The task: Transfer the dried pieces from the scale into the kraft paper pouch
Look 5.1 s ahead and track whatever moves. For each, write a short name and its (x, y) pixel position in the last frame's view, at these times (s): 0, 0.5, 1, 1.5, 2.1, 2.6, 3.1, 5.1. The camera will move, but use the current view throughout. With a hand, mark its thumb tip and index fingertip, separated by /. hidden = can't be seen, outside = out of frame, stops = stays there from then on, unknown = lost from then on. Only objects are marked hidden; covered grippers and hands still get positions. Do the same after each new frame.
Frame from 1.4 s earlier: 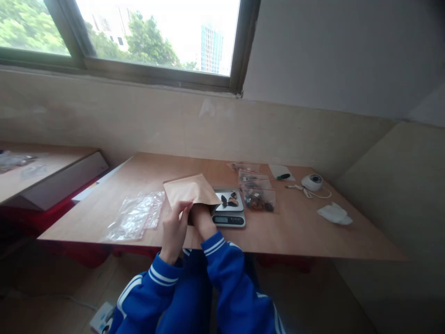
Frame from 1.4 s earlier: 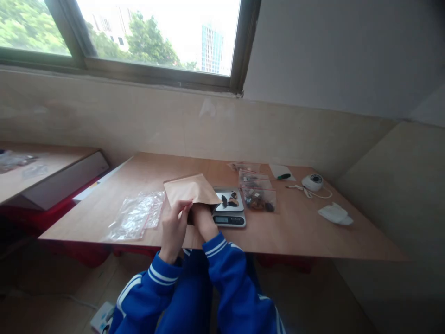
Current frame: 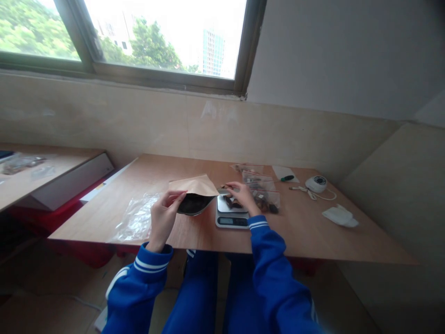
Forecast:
left hand: (186, 195)/(185, 194) (187, 196)/(187, 195) (186, 197)/(185, 196) (185, 195)/(185, 194) (191, 197)/(190, 196) (191, 203)/(190, 201) (190, 202)/(190, 200) (185, 213)/(185, 210)
right hand: (228, 189)/(226, 185) (234, 188)/(231, 189) (227, 187)/(226, 186) (225, 191)/(221, 188) (196, 208)/(182, 204) unknown

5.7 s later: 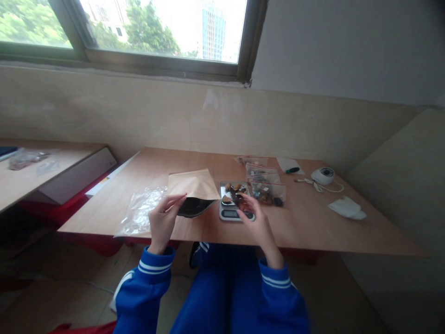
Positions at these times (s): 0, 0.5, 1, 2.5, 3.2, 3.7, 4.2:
kraft paper pouch: (193, 190) (193, 190) (193, 190) (198, 191) (196, 182) stops
left hand: (185, 199)/(184, 197) (186, 201)/(186, 198) (187, 201)/(187, 199) (196, 208)/(196, 204) (190, 194)/(192, 194) (170, 208)/(173, 200) (163, 211)/(164, 207)
right hand: (239, 211)/(242, 196) (244, 202)/(244, 197) (247, 207)/(246, 200) (196, 204)/(187, 205) (255, 202)/(253, 198) (256, 205)/(249, 196) (282, 225)/(273, 220)

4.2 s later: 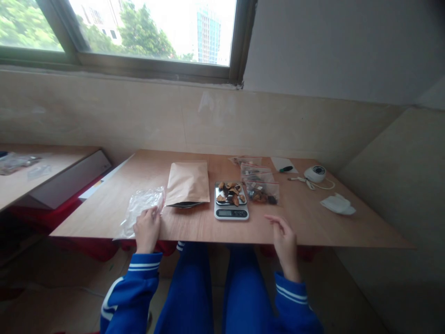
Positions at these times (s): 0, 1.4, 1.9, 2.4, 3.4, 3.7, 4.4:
kraft paper pouch: (188, 184) (191, 189) (196, 189) (196, 189) (186, 182) stops
dark brown dried peel piece: hidden hidden hidden hidden hidden (242, 185) (257, 209)
tan dried peel piece: hidden hidden hidden hidden (193, 236) (192, 239) (214, 200)
left hand: (158, 213)/(158, 209) (178, 190)/(178, 185) (190, 202)/(192, 194) (184, 198)/(184, 191) (174, 199)/(178, 195) (197, 242)/(203, 225) (218, 209)/(216, 201)
right hand: (274, 222)/(265, 218) (198, 207)/(193, 207) unknown

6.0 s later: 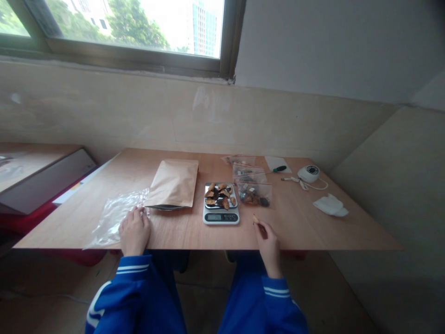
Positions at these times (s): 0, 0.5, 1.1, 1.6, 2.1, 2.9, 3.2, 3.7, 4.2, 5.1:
dark brown dried peel piece: (256, 221) (255, 220) (245, 218) (245, 218) (245, 218) (249, 217) (255, 216) stops
clear plastic zip bag: (114, 218) (114, 218) (114, 218) (114, 218) (114, 218) (114, 218) (114, 218) (121, 216) (123, 209) (210, 232)
left hand: (146, 214)/(144, 208) (144, 214)/(143, 208) (144, 214)/(143, 209) (145, 214)/(143, 209) (144, 214)/(143, 209) (145, 215)/(144, 209) (139, 214)/(141, 208) (136, 217)/(135, 217) (145, 217)/(144, 213) (205, 238)/(205, 220)
right hand: (257, 226)/(255, 222) (256, 226)/(254, 222) (257, 215)/(265, 204) (231, 190)/(233, 187) (249, 194)/(246, 193) (253, 218)/(250, 215) (261, 218)/(258, 213) (263, 218)/(259, 215) (258, 219)/(253, 216) (216, 228)/(219, 232)

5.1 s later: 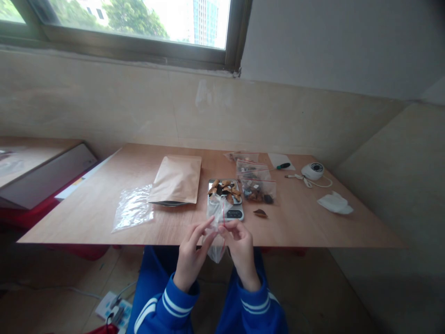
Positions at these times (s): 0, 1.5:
clear plastic zip bag: (217, 229) (202, 209)
left hand: (211, 234)/(212, 217) (199, 213)/(194, 206)
right hand: (222, 225)/(224, 229) (229, 191)/(235, 180)

